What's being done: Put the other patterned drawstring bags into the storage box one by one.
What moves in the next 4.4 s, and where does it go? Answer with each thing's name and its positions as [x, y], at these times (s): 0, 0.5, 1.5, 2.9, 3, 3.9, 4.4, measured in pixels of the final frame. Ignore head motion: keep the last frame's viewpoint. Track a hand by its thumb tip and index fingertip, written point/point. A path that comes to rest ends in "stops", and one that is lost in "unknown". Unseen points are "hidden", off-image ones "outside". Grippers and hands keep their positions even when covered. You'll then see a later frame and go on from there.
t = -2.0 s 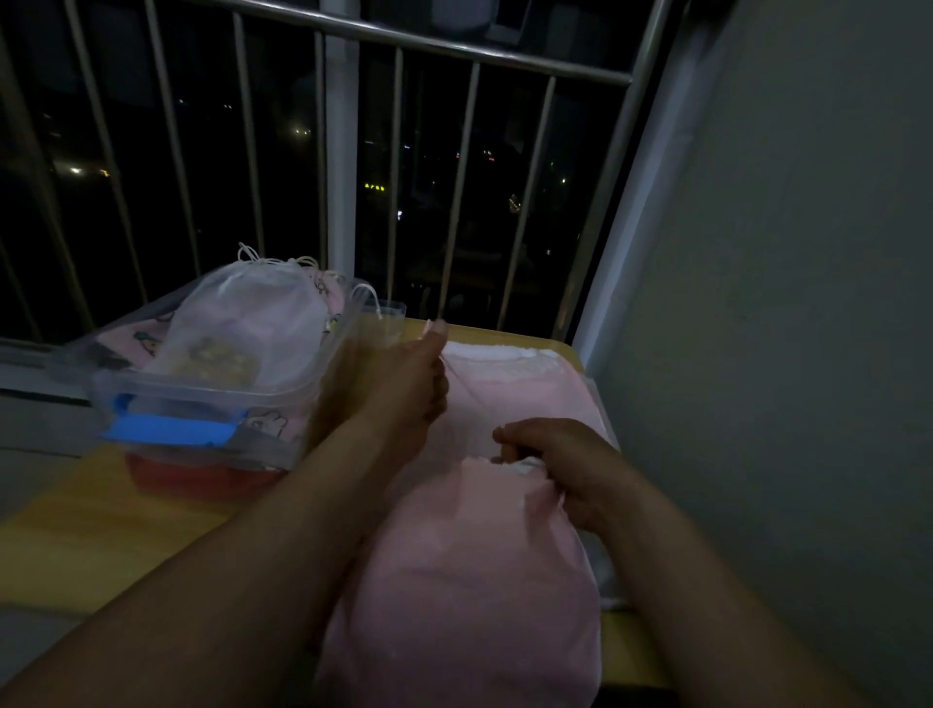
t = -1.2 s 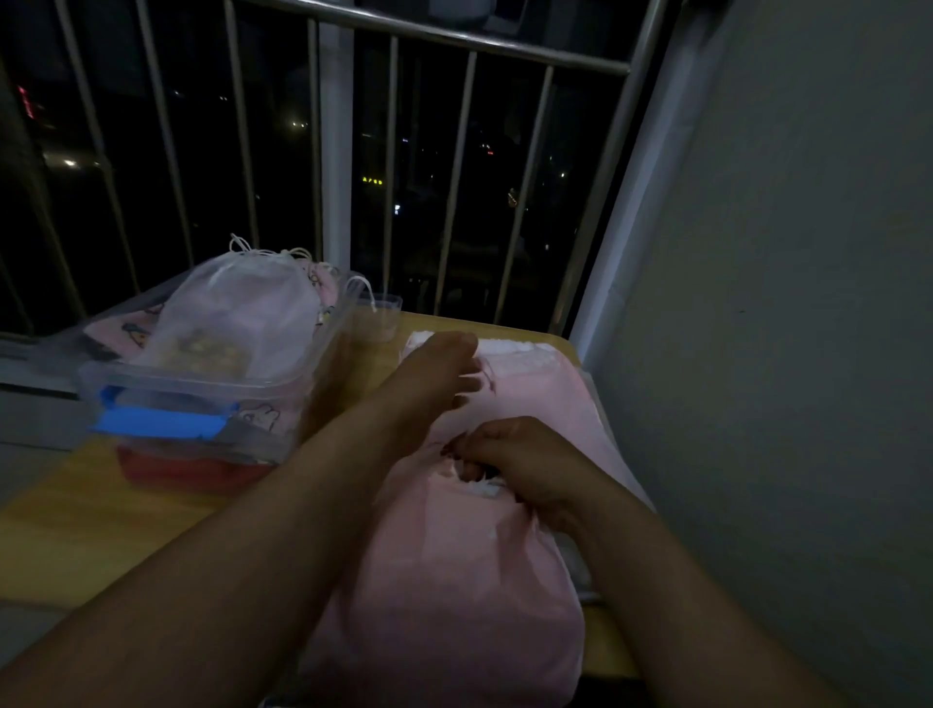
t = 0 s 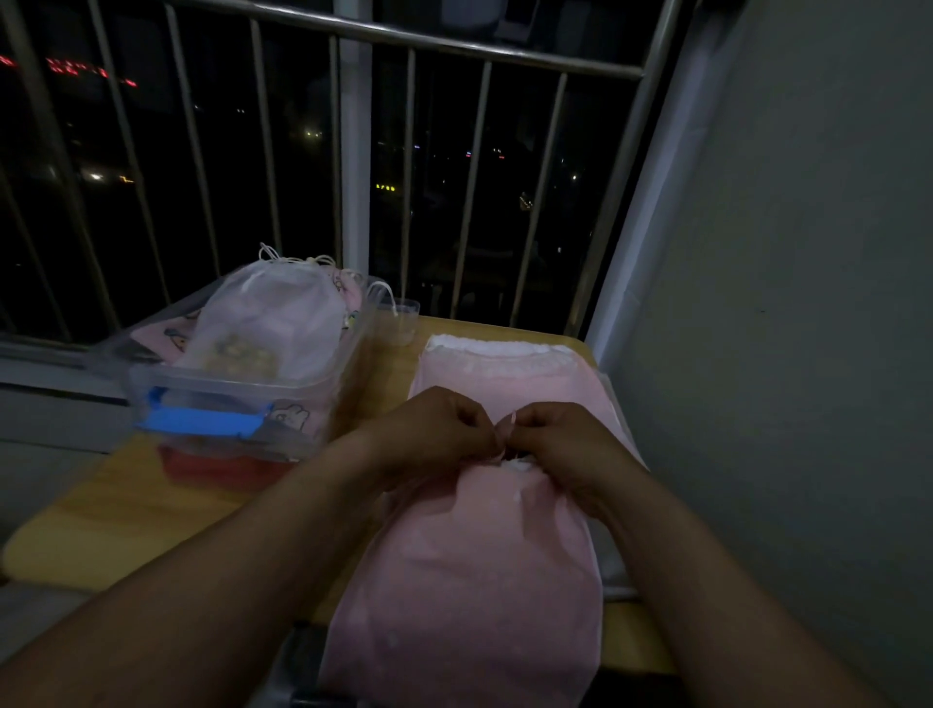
small pink drawstring bag: [474, 584] [481, 582] [514, 579] [522, 495] [517, 499] [527, 477] [514, 432]
left hand: [496, 441]/[495, 452] [509, 441]/[490, 457] [498, 423]/[488, 440] [487, 404]/[491, 437] [476, 409]/[459, 427] [468, 411]/[472, 415] [441, 402]/[465, 376]
right hand: [505, 442]/[495, 441] [500, 418]/[495, 441] [503, 408]/[498, 418] [558, 415]/[547, 409] [557, 418]/[544, 419] [572, 443]/[568, 426] [560, 400]/[550, 408]

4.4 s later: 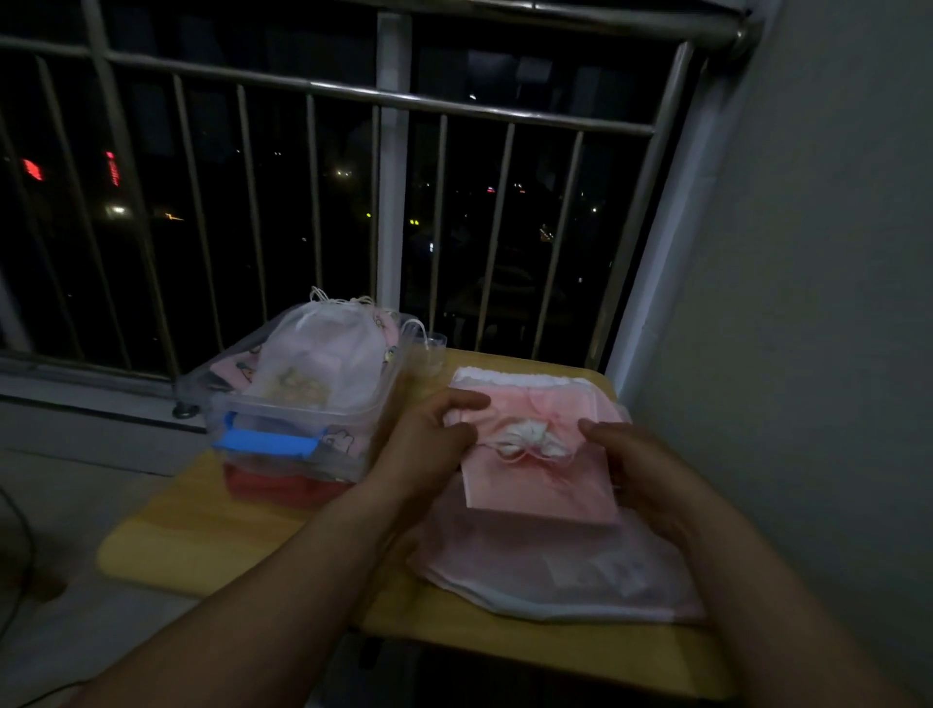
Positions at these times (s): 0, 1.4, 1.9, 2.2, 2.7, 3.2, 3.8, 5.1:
small pink drawstring bag: [535, 458] [244, 335] [313, 346] stops
translucent white drawstring bag: [547, 547] [547, 547] [547, 547] [545, 472] [550, 476] [571, 507] [571, 551] hidden
left hand: [469, 429]/[491, 405] [385, 317]/[385, 324] [484, 451]/[470, 431] [476, 454]/[452, 422] [450, 434]/[443, 424] [454, 434]/[458, 457] [459, 423]/[458, 455] [407, 439]/[420, 468]
right hand: [578, 429]/[569, 437] [396, 293]/[406, 283] [584, 453]/[580, 434] [591, 462]/[608, 435] [614, 473]/[624, 487] [625, 477]/[618, 481] [616, 472]/[601, 467] [661, 478]/[672, 500]

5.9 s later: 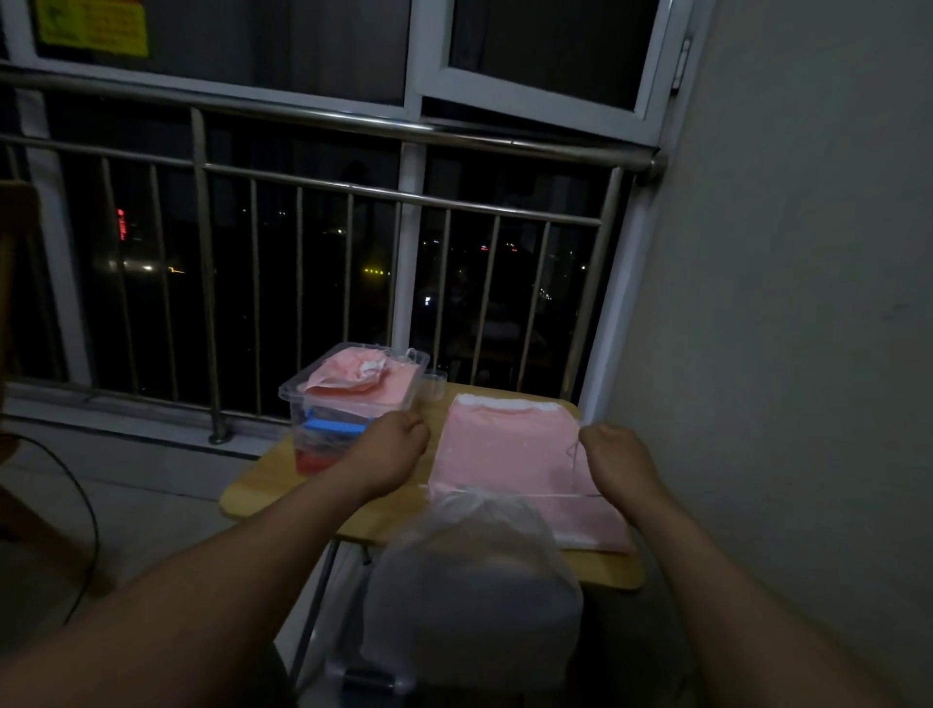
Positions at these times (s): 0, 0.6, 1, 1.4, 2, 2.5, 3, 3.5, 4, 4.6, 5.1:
translucent white drawstring bag: [474, 599] [468, 585] [478, 558] [472, 555] [462, 548] [464, 558] [473, 556] [493, 561] [494, 542] [495, 521] [510, 462]
left hand: [422, 428]/[419, 454] [504, 373]/[515, 386] [497, 361]/[508, 372] [502, 363]/[511, 381] [503, 424]/[490, 445] [486, 447]/[475, 461] [495, 470]/[493, 473] [492, 467]/[493, 475] [480, 445]/[470, 454] [463, 401]/[461, 420] [474, 366]/[468, 379]
right hand: [589, 435]/[585, 462] [534, 371]/[519, 379] [505, 453]/[490, 458] [491, 456]/[475, 465] [499, 445]/[494, 473] [496, 454]/[494, 468] [497, 458]/[495, 461] [489, 451]/[489, 453] [507, 438]/[504, 445] [534, 451]/[530, 460] [549, 381]/[548, 386]

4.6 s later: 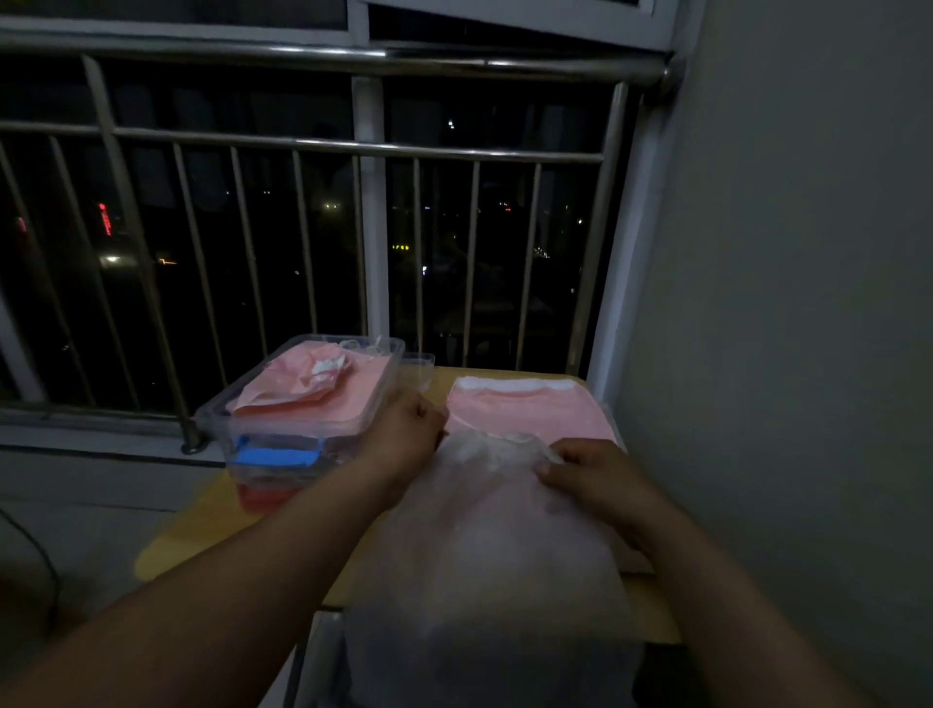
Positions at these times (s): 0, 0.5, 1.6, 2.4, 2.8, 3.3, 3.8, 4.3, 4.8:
translucent white drawstring bag: [493, 572] [509, 481] [517, 507] [493, 531] [500, 518] [473, 426] [320, 292] [321, 386] [321, 398]
left hand: [443, 407]/[441, 431] [455, 357]/[449, 375] [514, 503]/[498, 465] [427, 536]/[379, 494] [420, 510]/[405, 494] [394, 439]/[371, 351] [292, 333]/[264, 306] [292, 376]/[293, 358] [293, 437]/[302, 434]
right hand: [539, 464]/[535, 477] [553, 366]/[552, 373] [616, 495]/[593, 500] [546, 520]/[585, 497] [584, 490]/[589, 496] [574, 391]/[576, 381] [400, 251]/[398, 265] [302, 368]/[318, 351] [328, 399]/[331, 390]

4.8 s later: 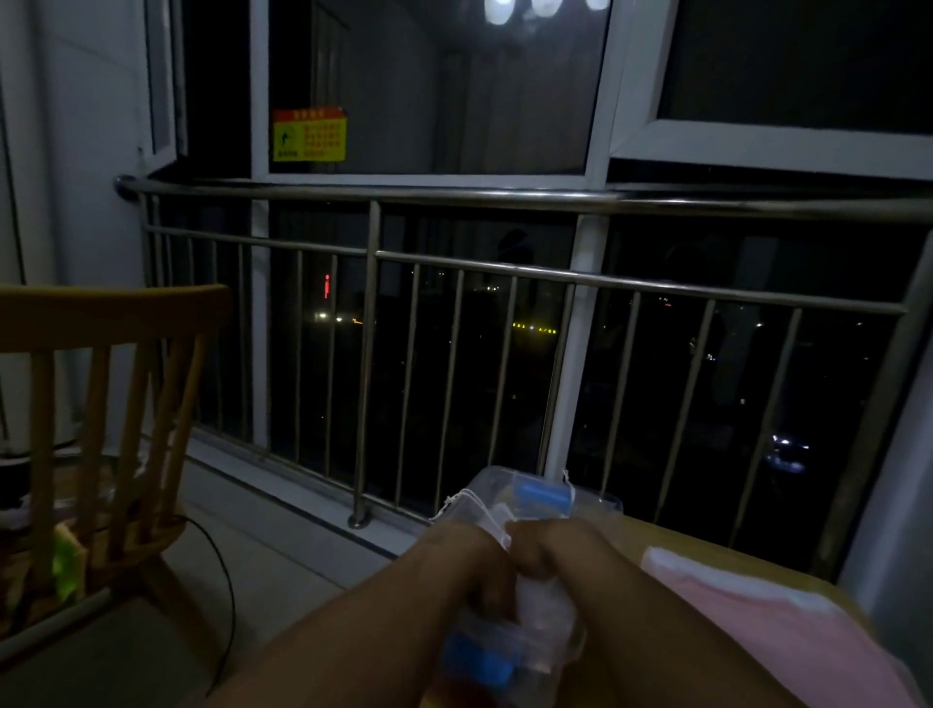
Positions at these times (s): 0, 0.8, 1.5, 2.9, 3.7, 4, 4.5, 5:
large pink drawstring bag with white trim: [780, 642] [780, 642] outside outside outside outside outside outside
left hand: [487, 612]/[492, 603] [693, 599]/[687, 586] [679, 694]/[647, 650] outside [671, 693]/outside [670, 634]/[707, 694] [667, 624]/[655, 642] [692, 660]/[663, 695]
right hand: [515, 552]/[515, 536] [704, 575]/[701, 592] outside/[863, 689] outside outside outside outside outside

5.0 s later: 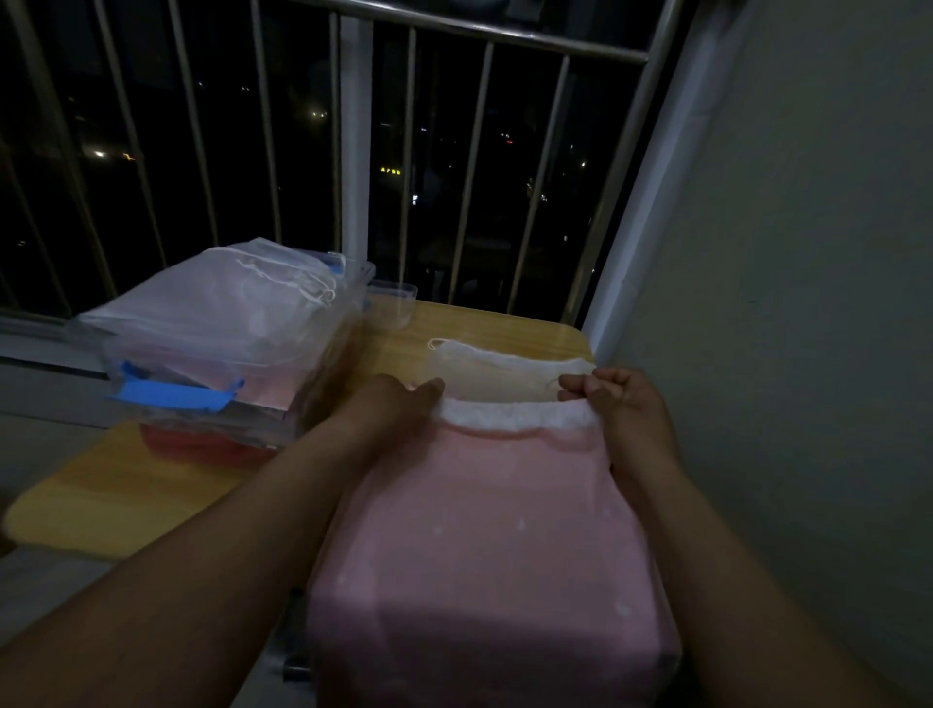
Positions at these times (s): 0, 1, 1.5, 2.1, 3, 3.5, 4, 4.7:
large pink drawstring bag with white trim: [496, 552] [451, 670] [424, 705] outside [424, 641] [430, 644] [461, 624] [471, 622]
left hand: [437, 374]/[417, 408] [307, 393]/[274, 437] [299, 412]/[297, 470] [529, 301]/[554, 322] [481, 276]/[480, 329] [494, 314]/[490, 361] [458, 442]/[466, 456] [488, 446]/[478, 446]
right hand: [589, 385]/[588, 378] [632, 476]/[650, 456] [711, 503]/[727, 514] [522, 252]/[505, 230] [462, 471]/[451, 489] [454, 478]/[435, 490] [483, 434]/[473, 448] [493, 425]/[492, 427]

